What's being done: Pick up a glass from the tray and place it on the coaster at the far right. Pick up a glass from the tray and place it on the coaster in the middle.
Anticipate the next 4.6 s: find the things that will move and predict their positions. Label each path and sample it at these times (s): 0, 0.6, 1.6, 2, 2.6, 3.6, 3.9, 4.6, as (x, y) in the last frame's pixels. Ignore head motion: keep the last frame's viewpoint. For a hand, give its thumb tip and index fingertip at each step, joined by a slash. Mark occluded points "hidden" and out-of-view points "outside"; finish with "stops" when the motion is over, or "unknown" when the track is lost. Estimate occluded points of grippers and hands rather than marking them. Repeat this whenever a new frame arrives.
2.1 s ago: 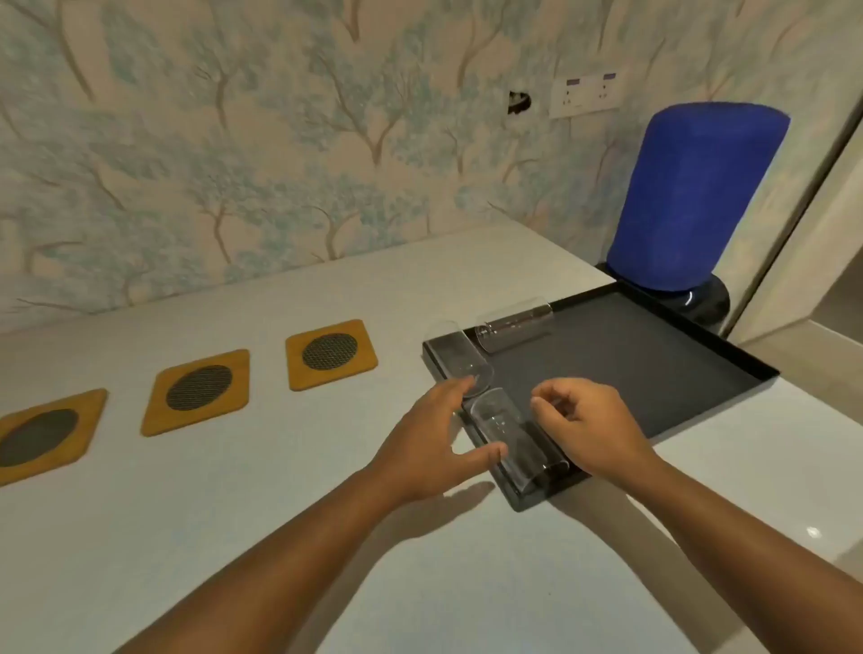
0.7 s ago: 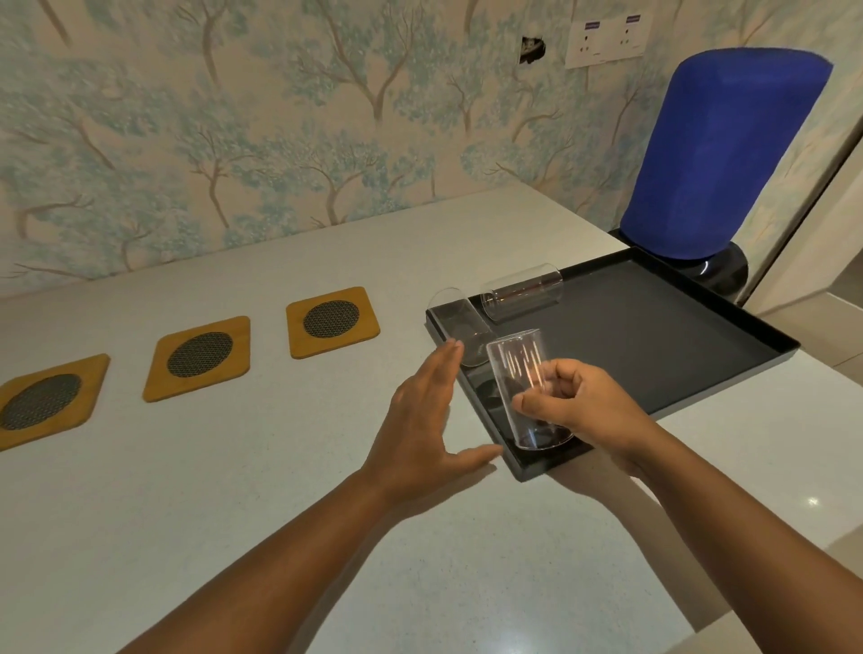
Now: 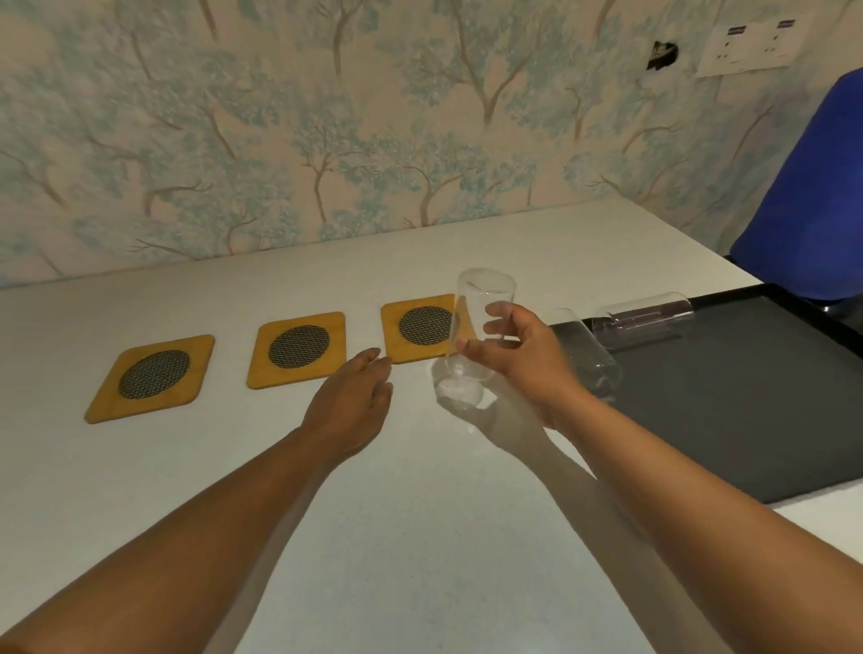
clear drinking glass: (479, 324) (434, 290) (426, 294) stops
clear drinking glass: (585, 353) (585, 353) (585, 353) (585, 353) hidden (582, 351) (602, 329) (363, 331)
left hand: (385, 383)/(386, 363) (390, 361)/(389, 358) (392, 359)/(391, 353) (392, 358)/(391, 351) (418, 372)/(410, 375) (568, 390)/(544, 348) (554, 380)/(538, 347) (272, 402)/(261, 372)
right hand: (457, 339)/(481, 307) (417, 308)/(446, 277) (410, 325)/(440, 286) (409, 322)/(453, 276) (505, 292)/(535, 246) (585, 370)/(605, 365) (618, 335)/(651, 303) (368, 314)/(381, 309)

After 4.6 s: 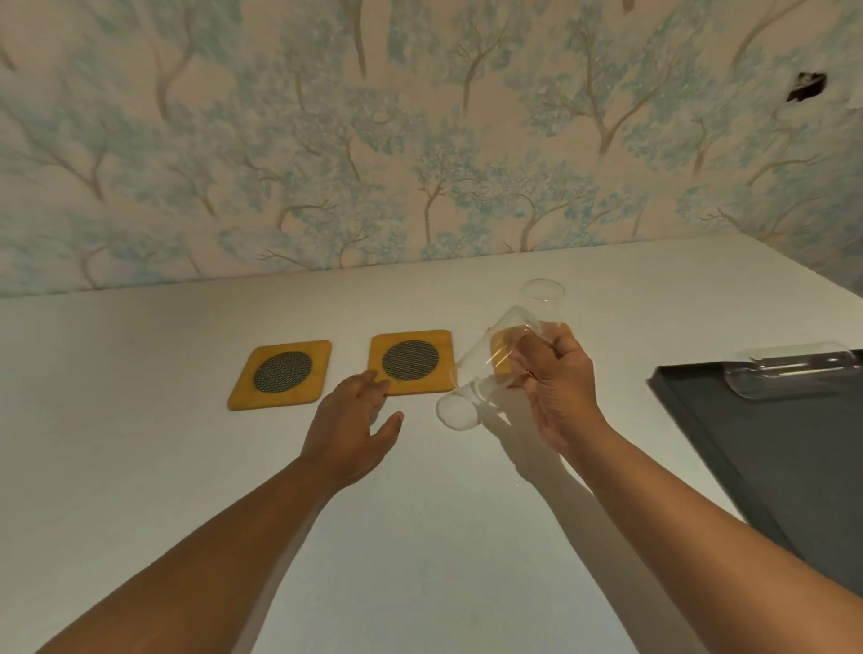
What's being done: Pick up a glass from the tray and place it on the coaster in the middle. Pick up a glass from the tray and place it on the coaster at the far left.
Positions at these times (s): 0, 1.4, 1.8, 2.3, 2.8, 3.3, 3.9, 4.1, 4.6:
clear drinking glass: (496, 353) (410, 330) stops
clear drinking glass: (790, 371) (790, 371) (790, 371) (790, 371) (790, 371) (790, 371) (782, 371) (767, 376) (754, 375)
left hand: (396, 411)/(383, 381) (378, 406)/(370, 384) (379, 406)/(370, 383) (379, 405)/(370, 382) (379, 406)/(371, 382) (391, 421)/(397, 419) (720, 443)/(683, 390) (736, 440)/(707, 396) (741, 440)/(709, 396)
right hand: (507, 337)/(515, 333) (401, 372)/(433, 324) (400, 369)/(425, 334) (399, 368)/(425, 337) (405, 367)/(443, 322) (493, 390)/(497, 364) (787, 394)/(775, 354) (824, 391)/(793, 336) (812, 381)/(766, 339)

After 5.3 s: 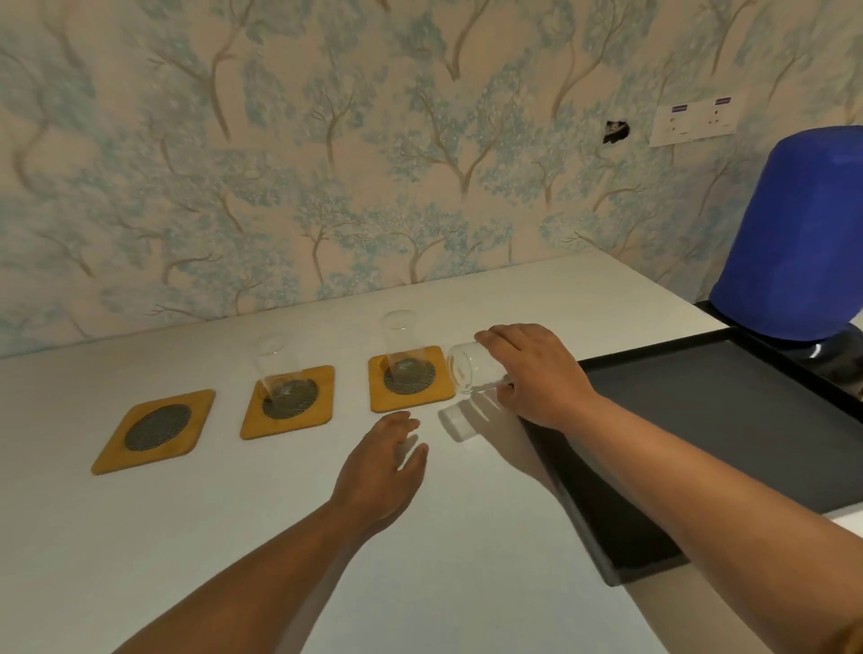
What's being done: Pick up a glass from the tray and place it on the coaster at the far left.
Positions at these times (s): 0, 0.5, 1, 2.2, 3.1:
clear drinking glass: (485, 365) (191, 414) (113, 406) (122, 401) (114, 402)
left hand: (423, 444)/(417, 420) (139, 491)/(136, 469) (97, 473)/(105, 452) (100, 472)/(110, 452) (104, 473)/(110, 452)
right hand: (507, 388)/(484, 337) (215, 449)/(220, 395) (114, 426)/(169, 380) (132, 439)/(176, 382) (120, 439)/(172, 386)

